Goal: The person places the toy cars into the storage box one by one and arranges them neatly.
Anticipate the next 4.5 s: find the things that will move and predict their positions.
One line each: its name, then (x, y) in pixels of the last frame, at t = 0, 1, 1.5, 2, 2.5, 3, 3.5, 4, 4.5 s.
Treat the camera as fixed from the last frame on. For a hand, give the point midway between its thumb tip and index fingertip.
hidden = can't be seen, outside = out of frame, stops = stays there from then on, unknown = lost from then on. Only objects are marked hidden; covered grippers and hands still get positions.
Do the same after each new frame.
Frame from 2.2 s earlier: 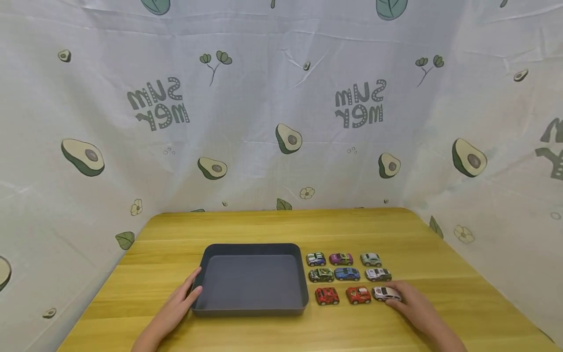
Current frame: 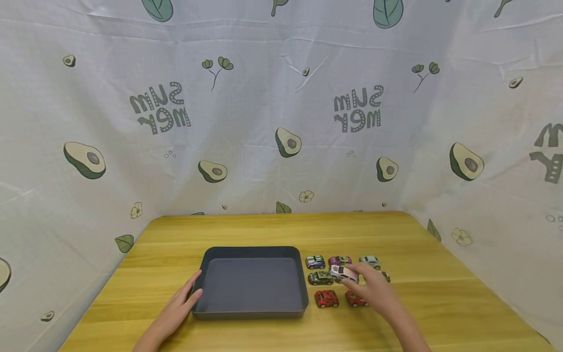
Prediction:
white and pink toy car: (345, 273) (304, 275) (286, 278) (265, 285) (248, 293) (239, 299) (237, 305) stops
right hand: (353, 278) (311, 280) (293, 283) (272, 288) (255, 297) (245, 305) (244, 310) (242, 310) (246, 299)

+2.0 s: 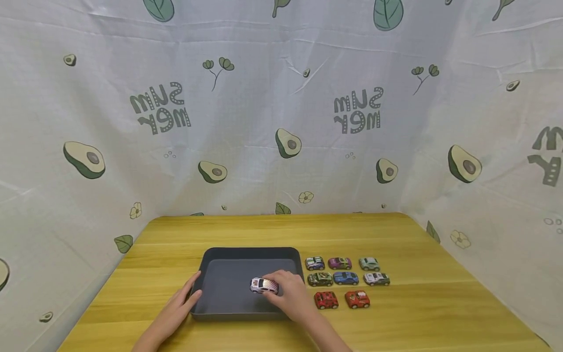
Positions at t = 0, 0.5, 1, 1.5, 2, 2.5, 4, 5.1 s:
white and pink toy car: (265, 286) (248, 294) (239, 300) (237, 306) stops
right hand: (271, 289) (254, 298) (245, 306) (243, 311) (242, 311) (246, 300) (322, 269) (382, 273)

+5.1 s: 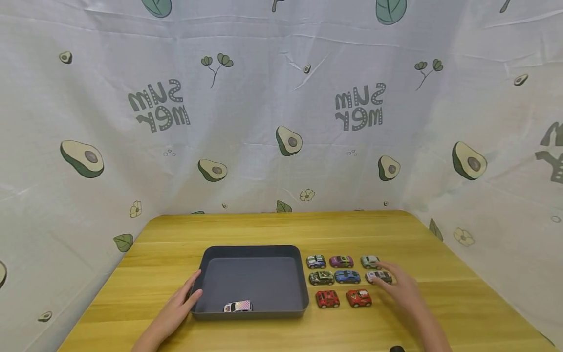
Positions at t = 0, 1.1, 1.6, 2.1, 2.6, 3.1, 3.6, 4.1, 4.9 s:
white and dark green toy car: (379, 277) (378, 277) (379, 279) (375, 275) (358, 271) (333, 271) (299, 271) (276, 274) (243, 286)
right hand: (384, 272) (389, 279) (389, 281) (384, 277) (366, 272) (341, 273) (306, 275) (284, 278) (249, 290)

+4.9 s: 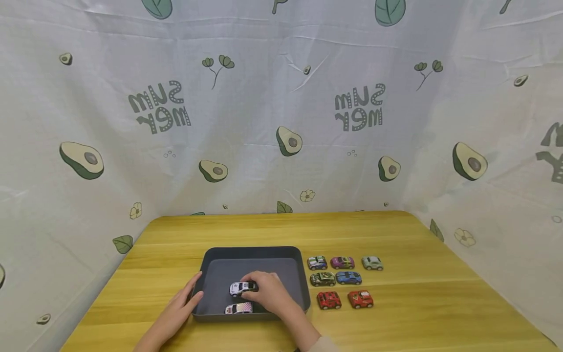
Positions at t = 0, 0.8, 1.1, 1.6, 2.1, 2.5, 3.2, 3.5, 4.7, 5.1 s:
right hand: (250, 291) (245, 296) (245, 296) (246, 291) (252, 284) (269, 278) (310, 270) (333, 268) (380, 260) (378, 260)

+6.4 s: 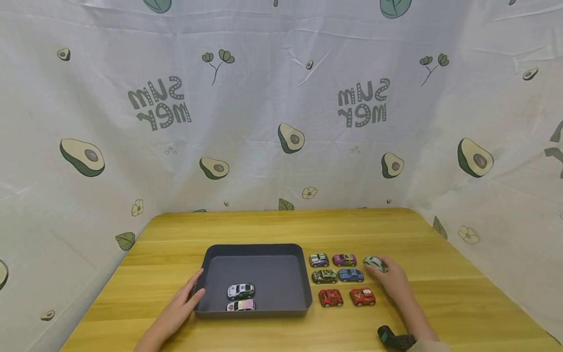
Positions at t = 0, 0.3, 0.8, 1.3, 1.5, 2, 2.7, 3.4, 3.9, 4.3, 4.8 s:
pale green toy car: (376, 263) (372, 262) (349, 259) (319, 256) (307, 257) (285, 262) (255, 270) (242, 276) stops
right hand: (383, 263) (377, 260) (355, 262) (323, 260) (311, 260) (289, 265) (260, 273) (248, 275) (245, 275) (254, 270) (280, 265)

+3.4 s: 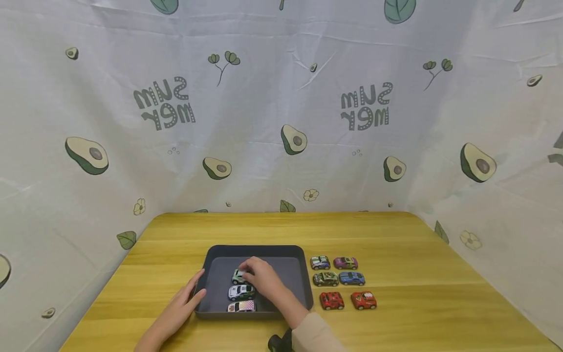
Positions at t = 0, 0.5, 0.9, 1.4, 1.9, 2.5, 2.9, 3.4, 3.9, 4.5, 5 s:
red toy car with white markings: (363, 300) (363, 300) (363, 300) (363, 300) (363, 300) (363, 300) (363, 300) (367, 299) (367, 300) (367, 293) (360, 287)
right hand: (249, 276) (246, 276) (255, 271) (281, 267) (313, 273) (347, 283) (366, 296) (369, 302) (371, 303) (370, 296) (364, 289)

